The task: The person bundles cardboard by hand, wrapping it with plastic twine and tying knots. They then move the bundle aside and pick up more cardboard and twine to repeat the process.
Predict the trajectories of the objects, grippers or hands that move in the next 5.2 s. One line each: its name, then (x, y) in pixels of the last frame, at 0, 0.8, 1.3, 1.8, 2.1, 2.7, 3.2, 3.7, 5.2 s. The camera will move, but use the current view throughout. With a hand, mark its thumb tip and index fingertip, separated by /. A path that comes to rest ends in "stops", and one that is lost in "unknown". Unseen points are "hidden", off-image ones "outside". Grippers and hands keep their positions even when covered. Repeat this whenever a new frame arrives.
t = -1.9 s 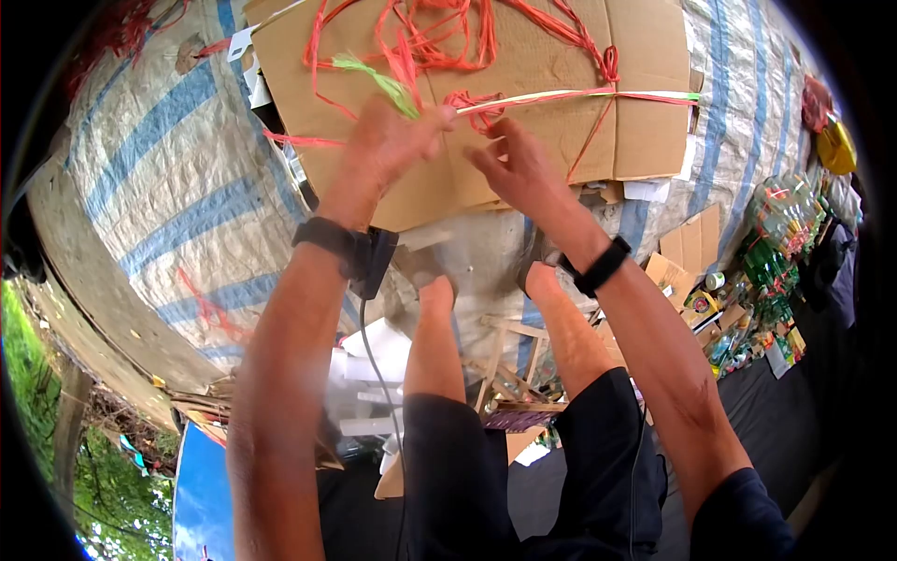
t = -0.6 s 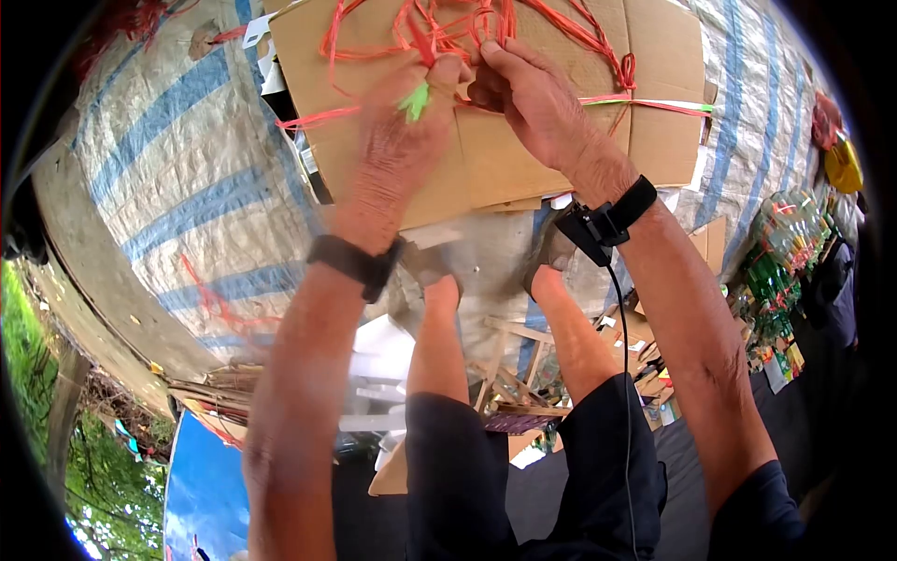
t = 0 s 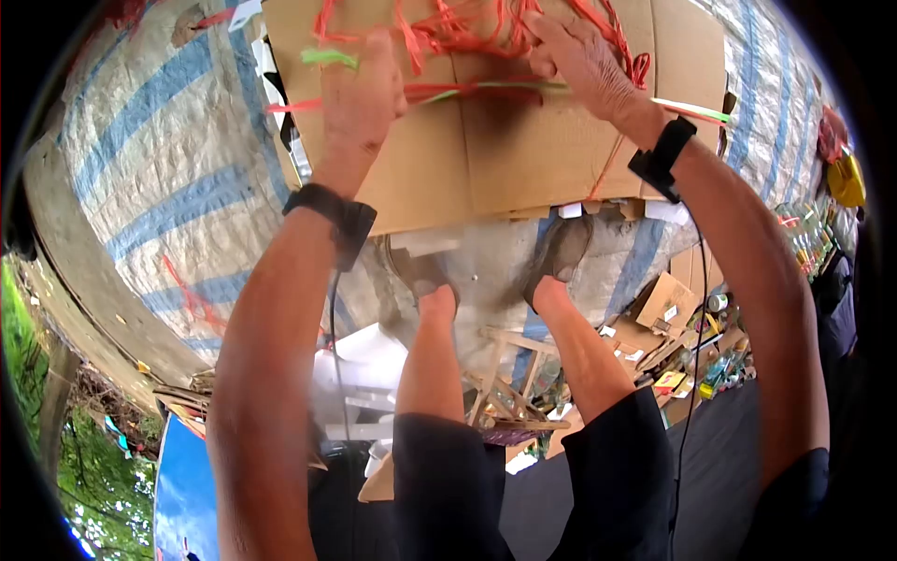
red and green plastic twine: (462, 84) (519, 59) (478, 82) (499, 51) (487, 55) (507, 62) (504, 75) (530, 85) (530, 100)
left hand: (380, 23)/(370, 76) outside/(365, 74) (358, 37)/(345, 94) outside/(425, 10) outside (514, 72)/(523, 82) (495, 71)/(492, 103) (521, 102)/(511, 100) (533, 110)/(518, 95)
right hand: (529, 34)/(534, 42) outside/(607, 34) (560, 9)/(569, 40) (509, 52)/(533, 64) (496, 67)/(505, 70) (515, 51)/(539, 83) (550, 20)/(550, 55) (588, 15)/(570, 52) (581, 72)/(571, 82)

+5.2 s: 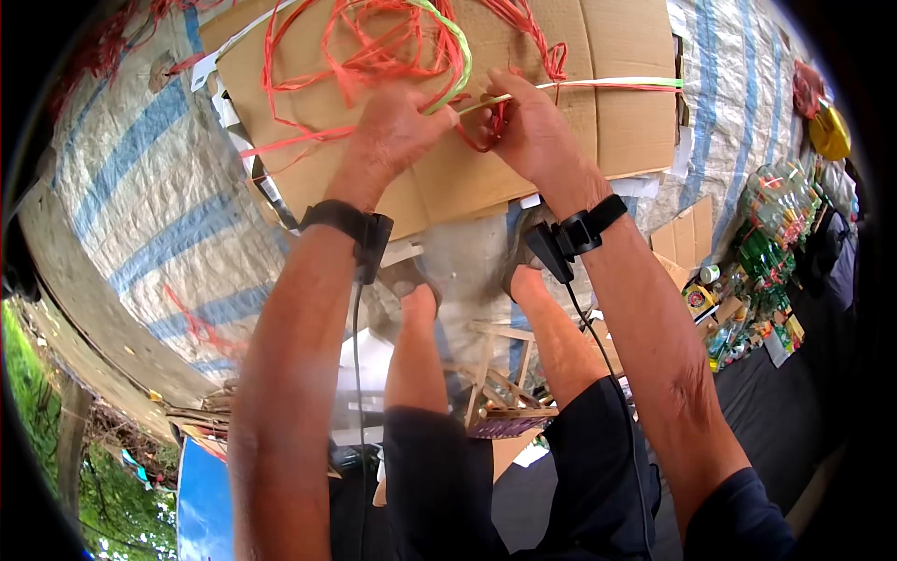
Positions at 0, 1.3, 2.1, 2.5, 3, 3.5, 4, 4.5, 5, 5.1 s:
red and green plastic twine: (455, 104) (443, 95) (445, 103) (451, 103) (445, 103) (444, 105) (437, 95) (425, 89) (430, 95) (431, 97)
left hand: (456, 113)/(447, 101) (461, 110)/(454, 91) (441, 118)/(449, 112) (442, 112)/(450, 99) (425, 99)/(449, 79) (428, 88)/(447, 66) (416, 78)/(436, 56) (407, 81)/(389, 90) (393, 111)/(379, 124) (394, 112)/(378, 125)
right hand: (499, 68)/(492, 79) (438, 87)/(449, 106) (470, 104)/(471, 98) (474, 126)/(477, 129) (454, 85)/(444, 73) (440, 85)/(426, 85) (434, 73)/(427, 82) (456, 48)/(454, 49) (511, 79)/(518, 75) (497, 77)/(494, 73)

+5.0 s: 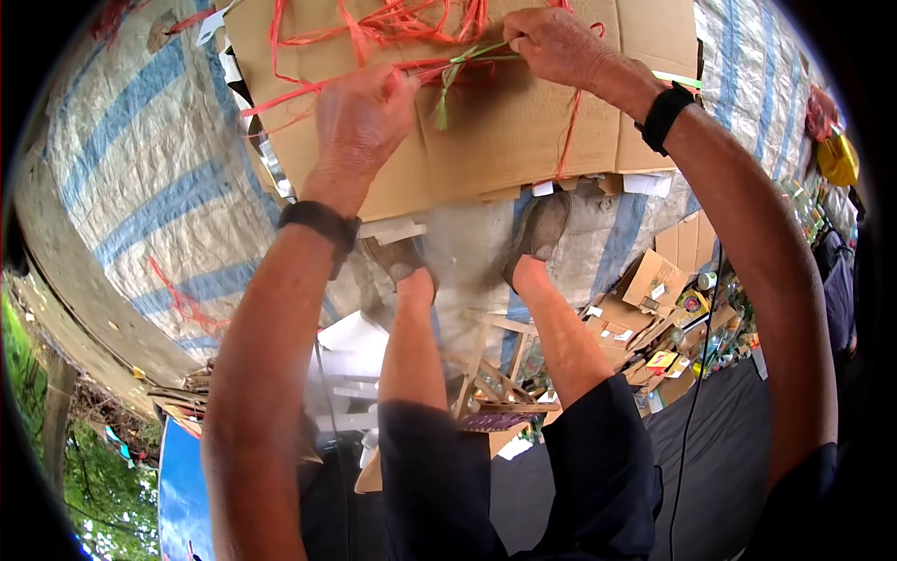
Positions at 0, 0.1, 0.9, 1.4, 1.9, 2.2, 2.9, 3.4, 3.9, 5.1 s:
flattened cardboard bundle: (465, 77) (465, 77) (477, 68) (476, 59) (496, 55) (591, 78) outside outside outside outside
red and green plastic twine: (454, 63) (455, 66) (466, 67) (470, 70) (432, 78) (415, 90) (233, 432) (228, 558) outside outside
left hand: (413, 75)/(395, 89) (414, 76)/(395, 89) (328, 334)/(329, 331) (362, 415)/(369, 420) (362, 472)/(369, 471) (382, 495)/(392, 494) (462, 522)/(472, 522) (438, 510)/(447, 511) (410, 526)/(415, 516) (389, 521)/(403, 515)
right hand: (540, 59)/(548, 55) (525, 54)/(522, 50) (575, 57)/(572, 53) (562, 74)/(579, 77) (566, 94)/(604, 114) (639, 170)/(695, 187) unknown

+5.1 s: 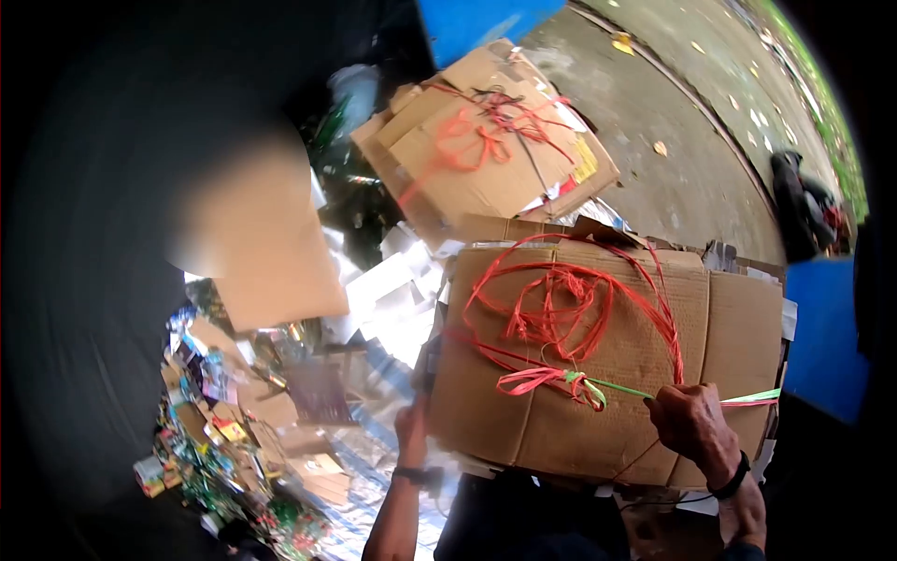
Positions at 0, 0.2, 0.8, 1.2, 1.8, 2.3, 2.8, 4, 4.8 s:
flattened cardboard bundle: (605, 362) (604, 367) (611, 359) (567, 229) (532, 226) stops
red and green plastic twine: (575, 376) (570, 389) (576, 364) (567, 216) (546, 230) stops
left hand: (417, 393)/(422, 414) (411, 418)/(418, 436) (429, 449)/(438, 458) (441, 375)/(434, 364) (484, 365)/(468, 357) (496, 490)/(493, 486) (528, 542)/(529, 536) (597, 548)/(607, 540) (613, 536)/(617, 529)
right hand: (656, 400)/(674, 409) (655, 403)/(673, 409) (669, 354)/(690, 355) (645, 188)/(659, 187) (642, 198)/(637, 190) (680, 397)/(680, 393) (660, 406)/(664, 404) (713, 367)/(713, 368) (655, 425)/(662, 419)

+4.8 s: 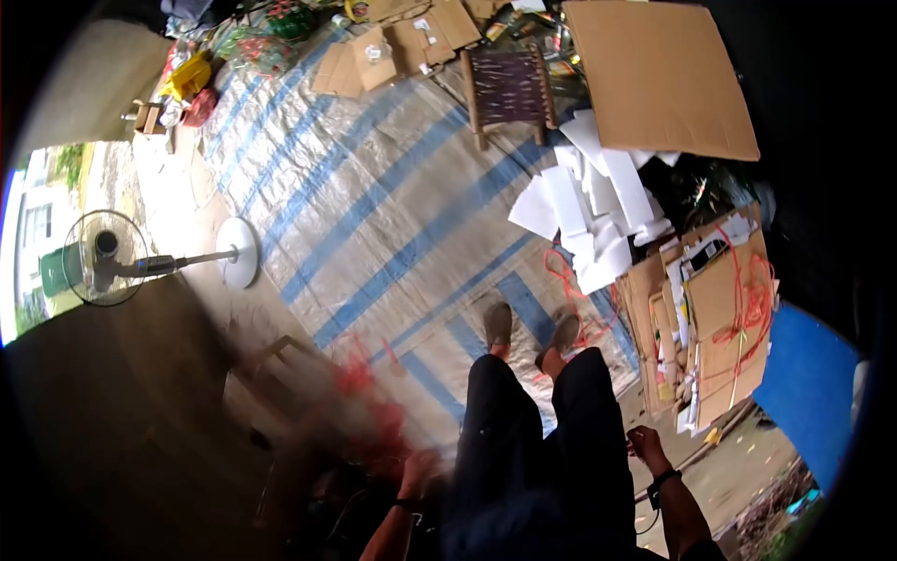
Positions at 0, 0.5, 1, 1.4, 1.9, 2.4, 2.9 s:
left hand: (435, 452)/(438, 451) (479, 479)/(478, 474) (481, 482)/(486, 476) (465, 485)/(470, 482) (524, 484)/(527, 478) (514, 485)/(517, 479) (457, 494)/(460, 488)
right hand: (629, 429)/(626, 434) (656, 394)/(653, 395) (657, 386)/(655, 390) (629, 369)/(632, 373) (599, 311)/(605, 315) (507, 332)/(517, 330) (387, 351)/(389, 348)

